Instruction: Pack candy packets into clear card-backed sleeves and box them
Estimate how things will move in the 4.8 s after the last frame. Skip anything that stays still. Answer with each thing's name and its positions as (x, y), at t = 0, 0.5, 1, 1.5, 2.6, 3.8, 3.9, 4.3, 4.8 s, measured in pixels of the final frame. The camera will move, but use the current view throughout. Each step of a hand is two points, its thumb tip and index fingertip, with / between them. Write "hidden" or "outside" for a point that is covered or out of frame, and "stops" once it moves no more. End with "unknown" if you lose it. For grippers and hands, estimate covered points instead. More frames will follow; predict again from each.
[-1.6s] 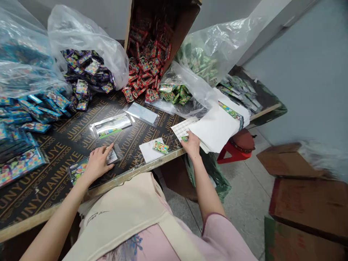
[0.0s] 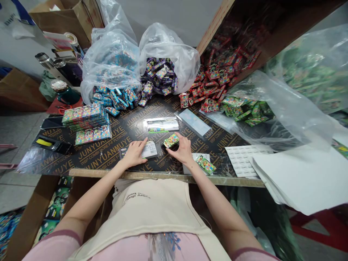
clear card-backed sleeve: (139, 151) (136, 150) (137, 150) (158, 149) (162, 154) (164, 155) (163, 155) (161, 156) (152, 151)
green candy packet: (171, 141) (166, 145) (159, 149) hidden hidden hidden hidden hidden hidden
left hand: (146, 160)/(148, 138) (146, 158)/(145, 137) (146, 159)/(146, 134) (152, 137)/(154, 137) (160, 139)/(159, 141) (163, 142)/(165, 142) (163, 141)/(161, 143) (162, 142)/(159, 144) (146, 137)/(148, 135)
right hand: (169, 149)/(174, 133) (165, 155)/(167, 137) (160, 157)/(155, 144) (166, 128)/(166, 126) (169, 139)/(168, 140) (195, 144)/(198, 146) (187, 138)/(191, 135) (163, 139)/(164, 130) (193, 139)/(193, 137)

